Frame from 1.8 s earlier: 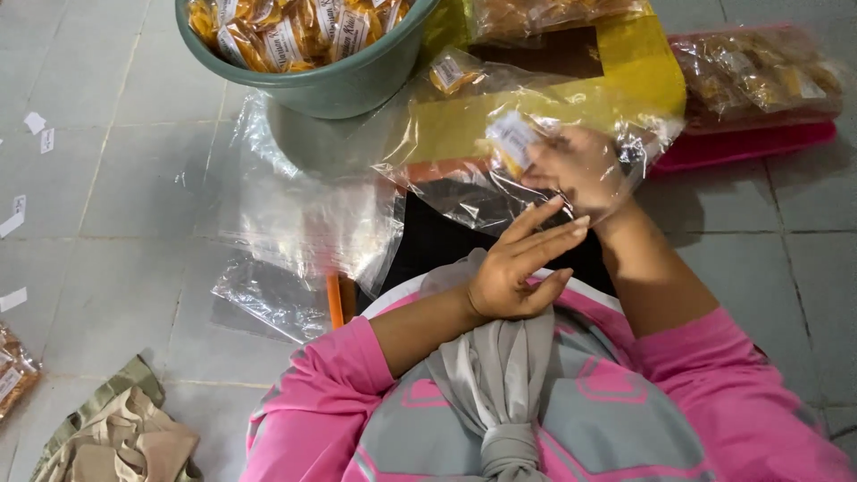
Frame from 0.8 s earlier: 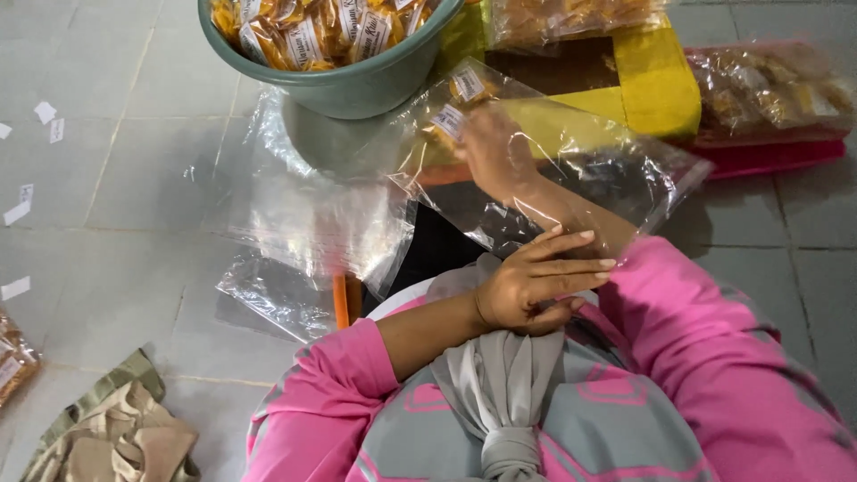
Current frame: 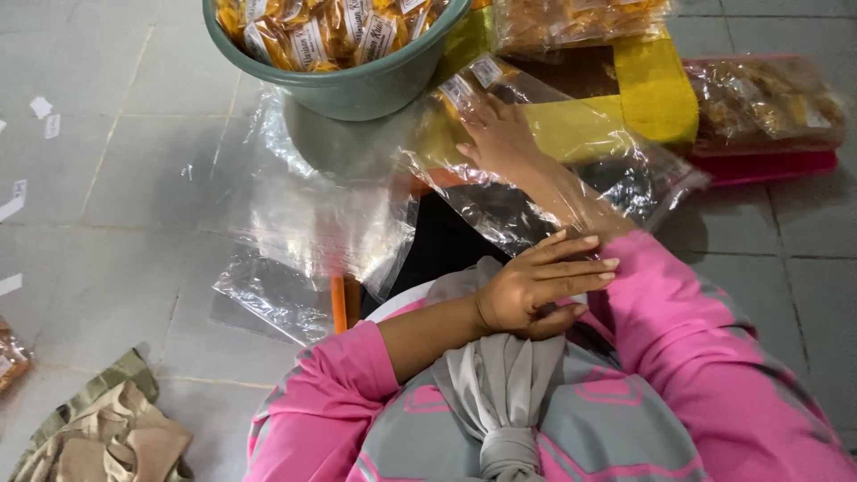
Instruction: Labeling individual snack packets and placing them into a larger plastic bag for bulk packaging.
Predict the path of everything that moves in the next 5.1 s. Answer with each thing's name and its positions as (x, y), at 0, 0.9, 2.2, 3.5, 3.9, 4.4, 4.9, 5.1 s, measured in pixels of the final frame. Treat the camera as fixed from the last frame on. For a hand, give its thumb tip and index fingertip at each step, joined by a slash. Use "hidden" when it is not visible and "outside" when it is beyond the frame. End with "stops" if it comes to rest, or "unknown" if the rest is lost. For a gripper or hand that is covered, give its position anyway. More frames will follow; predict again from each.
large clear plastic bag: (546, 163) (547, 157) (539, 134) (512, 95) stops
small labeled yellow snack packet: hidden hidden hidden (424, 104) (556, 228) (556, 261) (549, 294) (540, 278)
left hand: (587, 307)/(611, 284) (587, 304)/(610, 268) outside (422, 143)/(431, 120) (535, 263)/(520, 237) (533, 227)/(551, 213) (561, 262)/(548, 258) (539, 234)/(540, 261)
right hand: (457, 147)/(458, 113) (508, 183)/(503, 154) (563, 232)/(558, 215) (620, 290)/(675, 267) (616, 204)/(625, 189) (588, 218)/(577, 201) (566, 248)/(576, 258) (584, 227)/(571, 238)

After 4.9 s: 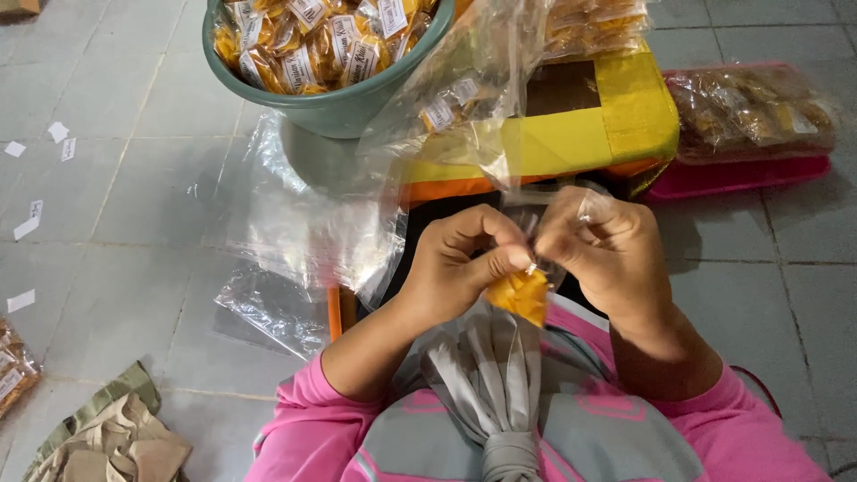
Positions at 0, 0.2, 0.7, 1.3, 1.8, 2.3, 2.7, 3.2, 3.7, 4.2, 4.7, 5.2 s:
small labeled yellow snack packet: (520, 288) (510, 272) (523, 231) (495, 219) (506, 217) (500, 222) (495, 224) (497, 228) (497, 225) (493, 222) stops
left hand: (530, 257)/(519, 254) (507, 230)/(510, 256) (511, 229)/(512, 224) (460, 190)/(506, 188) (482, 215)/(489, 178) (497, 227)/(483, 165) (502, 235)/(486, 171) (503, 239)/(496, 183) (505, 238)/(493, 168) (502, 235)/(492, 175) (501, 234)/(492, 176) (497, 225)/(483, 177)
right hand: (532, 243)/(545, 253) (549, 223)/(540, 235) (544, 241)/(550, 210) (557, 250)/(562, 246) (593, 230)/(584, 219) (585, 263)/(552, 239) (590, 259)/(553, 221) (588, 259)/(552, 218) (582, 263)/(546, 231) (600, 255)/(569, 216) (594, 256)/(564, 231) (597, 239)/(590, 214)

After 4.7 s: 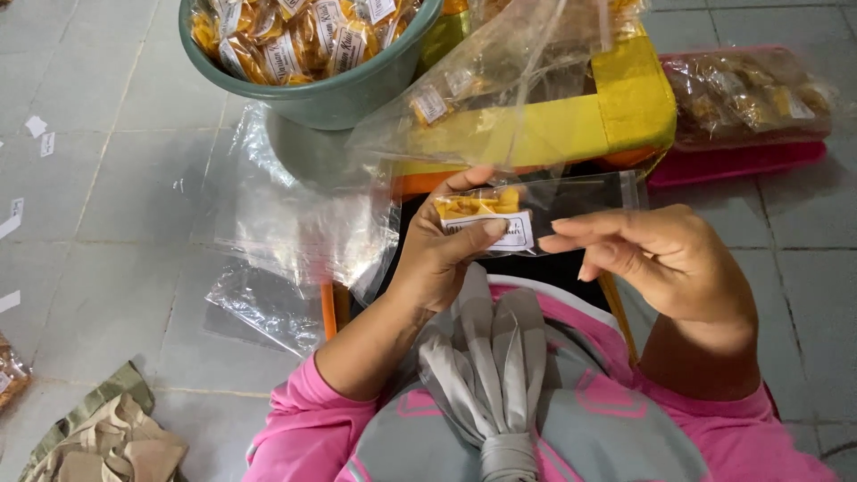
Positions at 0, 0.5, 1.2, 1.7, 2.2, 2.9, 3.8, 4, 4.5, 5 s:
small labeled yellow snack packet: (487, 220) (489, 214) (543, 245) (559, 234) (554, 213) (556, 205) (540, 239) (541, 257) (549, 296) (730, 184)
left hand: (497, 234)/(486, 174) (492, 225)/(477, 174) (520, 226)/(528, 215) (531, 250)/(535, 240) (538, 263)/(536, 257) (519, 245)/(518, 243) (521, 237)/(519, 207) (529, 242)/(537, 224) (536, 269)/(555, 276) (542, 165)/(525, 111)
right hand: (592, 256)/(561, 230) (595, 239)/(588, 211) (579, 232)/(574, 217) (595, 242)/(587, 232) (597, 256)/(600, 255) (598, 248)/(604, 247) (598, 288)/(615, 235) (595, 291)/(558, 268) (570, 296)/(570, 274) (723, 218)/(765, 150)

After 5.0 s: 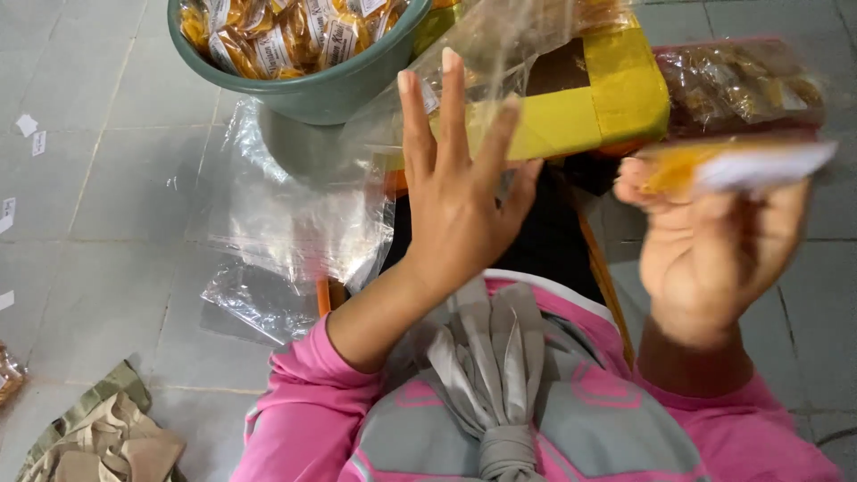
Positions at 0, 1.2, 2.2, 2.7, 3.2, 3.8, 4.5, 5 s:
large clear plastic bag: (475, 83) (521, 147) (511, 149) (517, 149) (510, 150) (510, 135) (523, 81) (523, 81)
small labeled yellow snack packet: (723, 167) (435, 129) (397, 128) (402, 119) stops
small labeled yellow snack packet: hidden hidden hidden hidden hidden hidden outside (516, 215)
left hand: (534, 154)/(517, 98) (556, 302)/(574, 236) (560, 309)/(584, 247) (561, 314)/(594, 259) (501, 211)/(476, 145) outside outside (449, 202)/(476, 182)
right hand: (716, 204)/(758, 134) (447, 137)/(463, 106) (422, 152)/(419, 116) (452, 117)/(455, 77) (547, 194)/(533, 172) (552, 209)/(546, 179) (681, 169)/(688, 138) (587, 240)/(581, 135)

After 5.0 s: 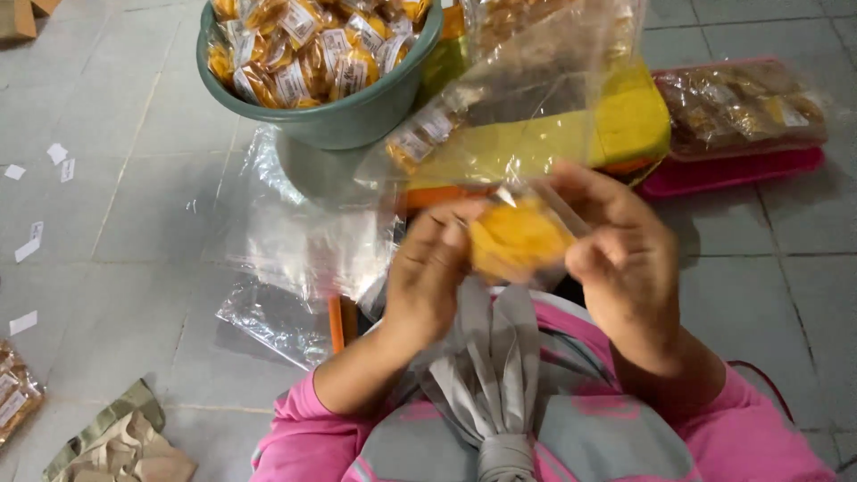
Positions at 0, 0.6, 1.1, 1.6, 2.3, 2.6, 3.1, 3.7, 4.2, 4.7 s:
small labeled yellow snack packet: (517, 238) (561, 260) (511, 294) (532, 314) (515, 281) (512, 284) (537, 302) (507, 267) (516, 264) (506, 225)
left hand: (454, 226)/(480, 207) (506, 275)/(521, 244) (503, 260)/(513, 263) (517, 281)/(525, 270) (517, 282)/(503, 276) (502, 262)/(497, 271) (520, 282)/(521, 267) (493, 253)/(491, 253) (510, 260)/(504, 247) (445, 205)/(473, 190)
right hand: (584, 262)/(577, 163) (604, 233)/(599, 222) (513, 282)/(520, 282) (521, 300)/(534, 306) (525, 291)/(522, 240) (533, 268)/(530, 254) (529, 279)/(545, 277) (579, 270)/(608, 241) (531, 282)/(540, 269) (561, 277)/(580, 272)

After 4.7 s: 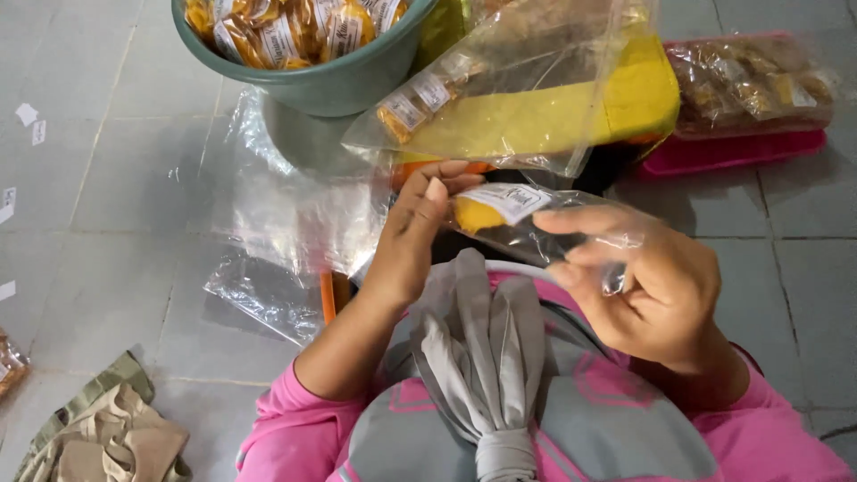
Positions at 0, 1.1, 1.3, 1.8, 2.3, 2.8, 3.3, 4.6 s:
small labeled yellow snack packet: (502, 210) (493, 222) (494, 225) (470, 219) (485, 227) (497, 230) (502, 251) (530, 229)
left hand: (438, 187)/(468, 171) (479, 236)/(470, 166) (486, 235)/(483, 172) (466, 224)/(466, 176) (476, 235)/(476, 191) (473, 236)/(469, 189) (502, 257)/(502, 244) (507, 247)/(502, 236)
right hand: (558, 266)/(579, 262) (573, 284)/(548, 250) (567, 289)/(538, 242) (577, 275)/(556, 228) (592, 269)/(557, 227) (589, 261)/(558, 229) (575, 272)/(567, 197) (566, 234)/(560, 226)

